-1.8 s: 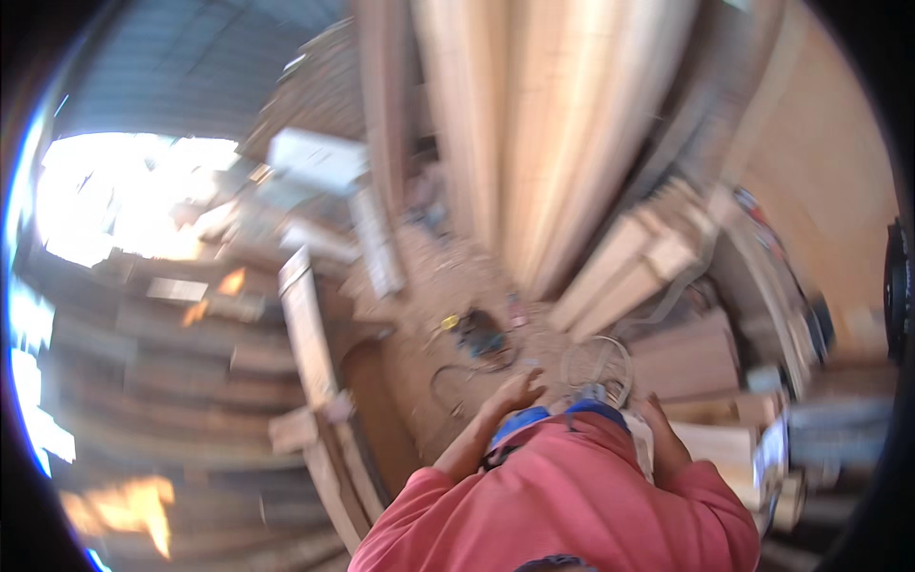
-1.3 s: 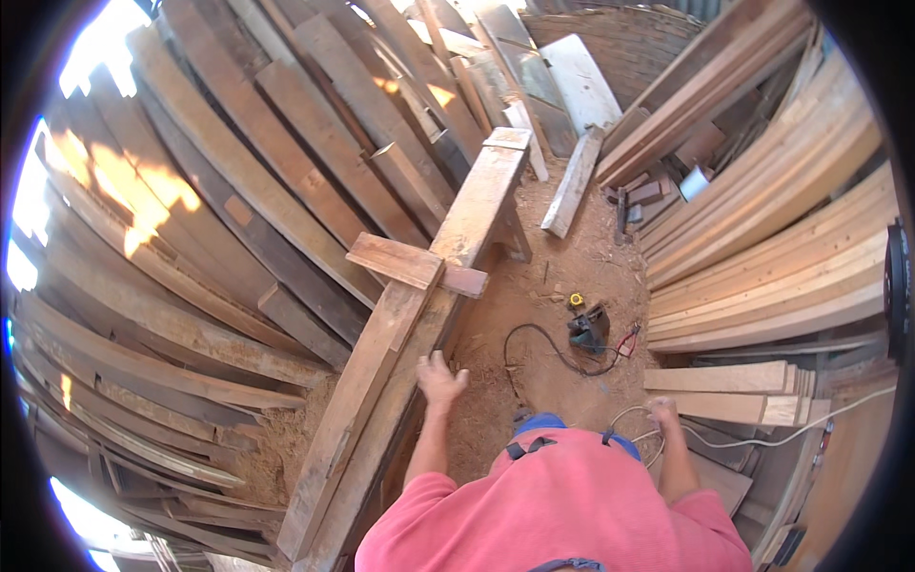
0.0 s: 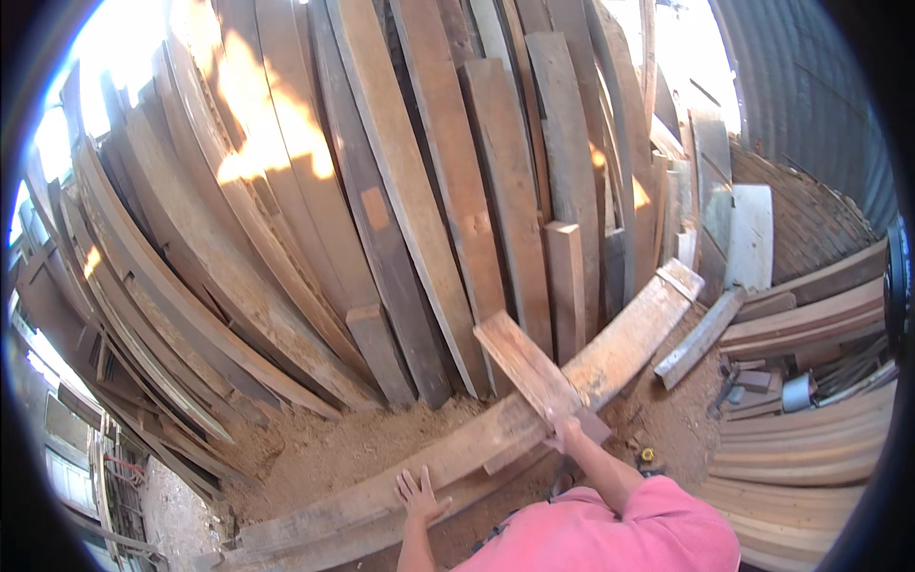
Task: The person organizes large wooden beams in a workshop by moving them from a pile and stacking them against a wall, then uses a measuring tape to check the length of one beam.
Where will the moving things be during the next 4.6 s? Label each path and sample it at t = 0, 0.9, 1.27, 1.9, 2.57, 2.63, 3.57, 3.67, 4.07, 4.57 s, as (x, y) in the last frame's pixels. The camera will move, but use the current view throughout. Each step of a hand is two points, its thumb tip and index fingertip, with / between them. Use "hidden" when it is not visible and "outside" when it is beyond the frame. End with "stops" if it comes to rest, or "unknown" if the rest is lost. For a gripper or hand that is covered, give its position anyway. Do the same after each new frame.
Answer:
short flat board with side strip: (526, 368) (641, 314) (630, 310) (644, 316) (629, 311) stops
long weathered wooden beam: (400, 489) (400, 489) (400, 489) (400, 489) (400, 489) (424, 480) (444, 496) (432, 505) (398, 514) (406, 503)
left hand: (450, 502)/(421, 468) (446, 511)/(413, 479) (453, 507)/(423, 478) (460, 500)/(433, 473) (459, 504)/(427, 474) (458, 501)/(423, 474) (415, 508)/(395, 502) (412, 511)/(391, 523) (400, 514)/(393, 522) (382, 519)/(367, 529)
right hand: (549, 411)/(554, 414) (645, 357)/(642, 365) (650, 359)/(648, 370) (658, 365)/(660, 375) (574, 366)/(579, 372) (558, 369)/(565, 381) (586, 381)/(582, 379) (592, 374)/(583, 379) (585, 377)/(581, 390) (529, 419)/(529, 409)

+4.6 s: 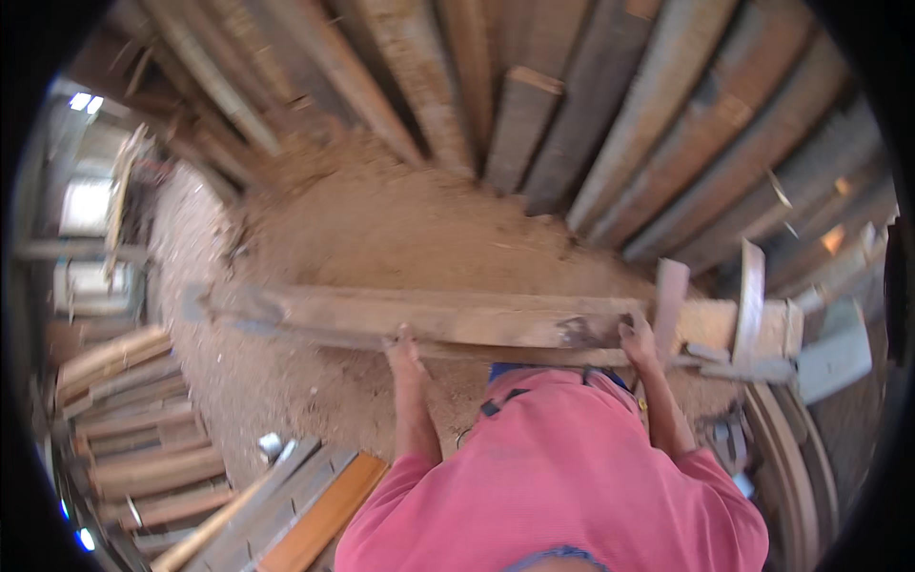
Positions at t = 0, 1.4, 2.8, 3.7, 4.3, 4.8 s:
long weathered wooden beam: (436, 320) (466, 320) (464, 332) stops
thick orange-brown wooden beam: (743, 164) (743, 164) (771, 133) (535, 92) (367, 230) (269, 306)
left hand: (402, 330)/(378, 330) (587, 345)/(597, 325) (612, 359)/(614, 337) (607, 193)/(596, 162) (389, 277)/(409, 218) (261, 348)/(270, 308)
right hand: (617, 323)/(622, 309) (654, 419)/(650, 422) (774, 107)/(827, 123) (660, 252)/(690, 209) (582, 261)/(579, 221) (451, 299)/(436, 247)

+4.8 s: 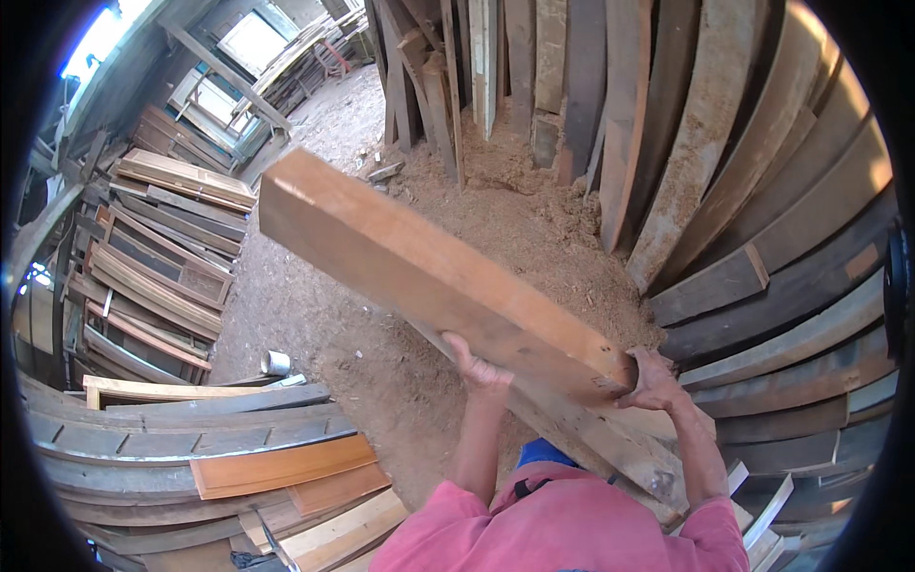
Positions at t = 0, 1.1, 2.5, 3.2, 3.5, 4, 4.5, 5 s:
thick orange-brown wooden beam: (450, 286) (497, 350) (547, 437) (540, 440) (534, 432) (522, 402) (473, 355) (441, 353)
left hand: (445, 337)/(467, 298) (402, 314)/(421, 299) (391, 290)/(405, 292) (388, 283)/(402, 290) (412, 281)/(421, 282) (417, 289)/(424, 288) (361, 258)/(328, 256) (346, 210)/(341, 225)
right hand: (620, 407)/(632, 354) (601, 394)/(608, 363) (708, 504)/(690, 509) (693, 508)/(677, 518) (692, 508)/(676, 517) (693, 516)/(686, 517) (704, 509)/(711, 514) (687, 511)/(701, 510)

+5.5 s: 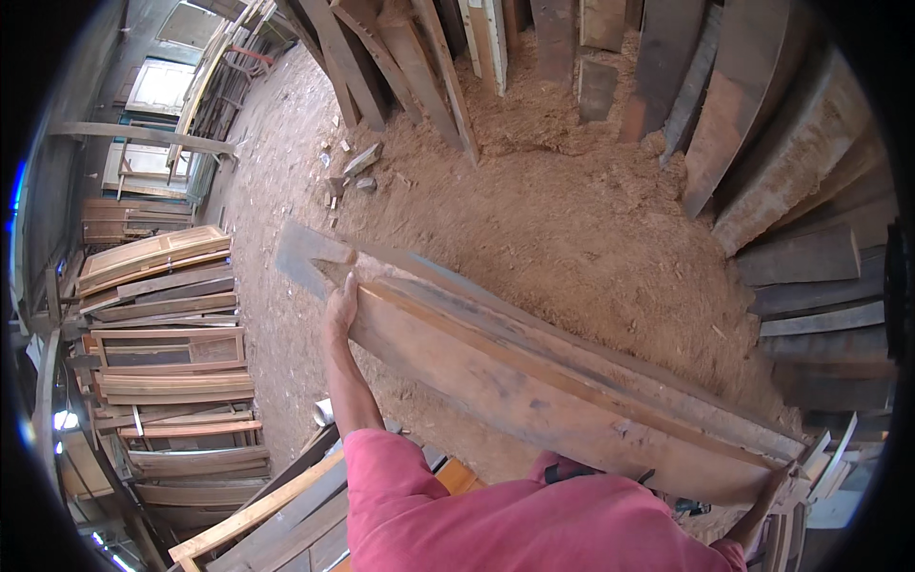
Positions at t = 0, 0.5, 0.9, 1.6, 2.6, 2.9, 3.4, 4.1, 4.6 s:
thick orange-brown wooden beam: (536, 403) (650, 432) (687, 440) (715, 457) (782, 462) (818, 457) (871, 386) hidden hidden
left hand: (353, 272)/(351, 283) (345, 273)/(332, 278) (444, 363)/(454, 340) (531, 400)/(540, 366) (587, 569)/(564, 508) outside unknown
right hand: (780, 473)/(787, 473) (786, 457)/(788, 464) (780, 461)/(786, 458) (810, 467)/(800, 474) (853, 413)/(847, 408) (851, 397)/(844, 392) unknown

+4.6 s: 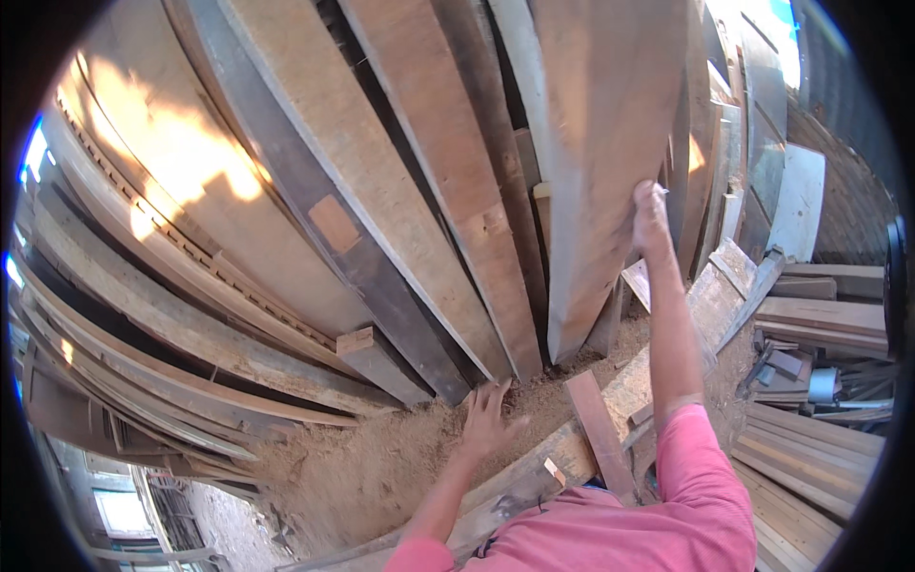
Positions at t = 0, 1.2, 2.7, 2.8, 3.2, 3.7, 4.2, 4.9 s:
thick orange-brown wooden beam: (608, 150) (535, 205) stops
yellow tape measure: (675, 437) (675, 437) (675, 437) (675, 437) (675, 437) (670, 438) (659, 461) (634, 506)
left hand: (525, 423)/(504, 378) (487, 533)/(462, 509) (539, 494)/(527, 456) (530, 495)/(518, 459) (513, 506)/(495, 468) (491, 519)/(475, 479) (488, 521)/(471, 482) (523, 499)/(521, 466)
right hand: (641, 184)/(619, 185) (576, 388)/(577, 383) (652, 501)/(656, 500) (655, 496)/(657, 496) (664, 455)/(670, 451) (664, 440)/(677, 439) (640, 439)/(645, 432) (646, 496)/(635, 496)

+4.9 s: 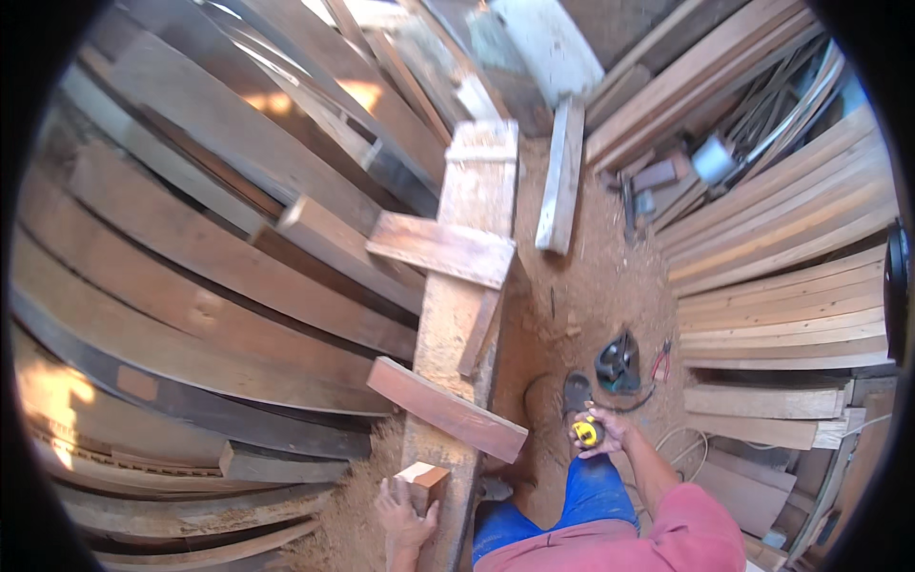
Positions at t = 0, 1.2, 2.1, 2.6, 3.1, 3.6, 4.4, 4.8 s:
yellow tape measure: (585, 432) (451, 484) (413, 535) outside (423, 474) (433, 428) (435, 470) (452, 493)
left hand: (435, 507)/(399, 480) outside outside outside outside outside outside outside
right hand: (589, 413)/(578, 420) (457, 509)/(443, 494) (419, 543)/(411, 533) outside (427, 496)/(409, 488) (443, 439)/(422, 435) (436, 496)/(414, 490) (466, 500)/(453, 491)

